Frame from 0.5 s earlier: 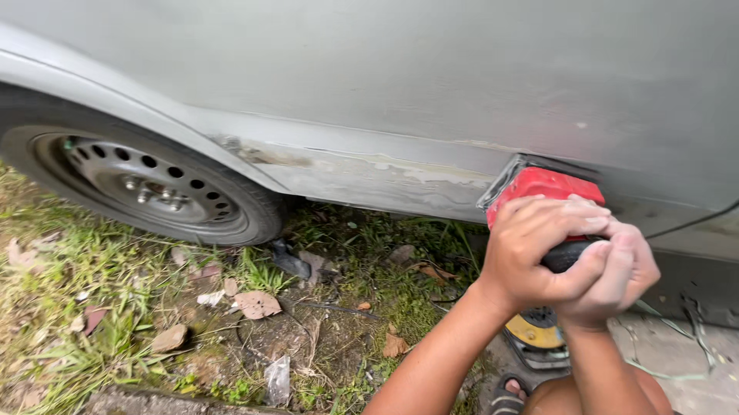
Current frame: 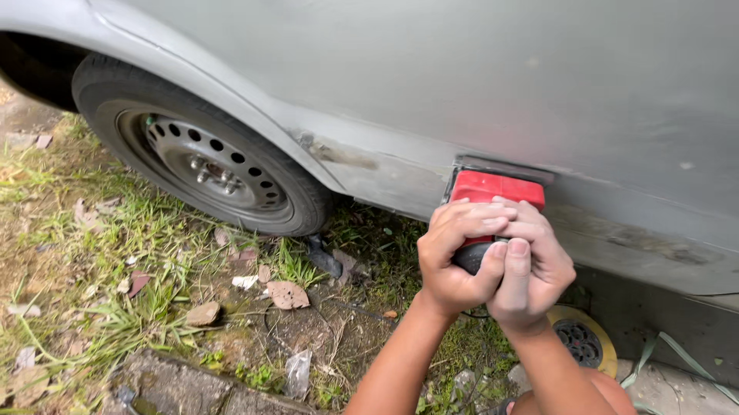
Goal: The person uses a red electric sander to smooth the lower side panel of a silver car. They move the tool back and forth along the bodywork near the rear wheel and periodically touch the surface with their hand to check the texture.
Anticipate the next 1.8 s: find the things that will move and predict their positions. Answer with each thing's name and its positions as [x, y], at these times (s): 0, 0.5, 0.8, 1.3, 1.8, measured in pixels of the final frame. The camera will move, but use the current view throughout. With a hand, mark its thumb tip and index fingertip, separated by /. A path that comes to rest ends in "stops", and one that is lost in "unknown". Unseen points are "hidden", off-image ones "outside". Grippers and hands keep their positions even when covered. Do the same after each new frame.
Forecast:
red electric sander: [494, 203] [513, 215] [390, 197] [438, 199] [394, 212]
left hand: [501, 241]/[505, 227] [531, 250]/[529, 235] [372, 238]/[385, 226] [463, 226]/[441, 227] [397, 223]/[385, 226]
right hand: [518, 242]/[494, 230] [599, 256]/[567, 252] [372, 238]/[375, 232] [491, 244]/[476, 223] [481, 272]/[463, 242]

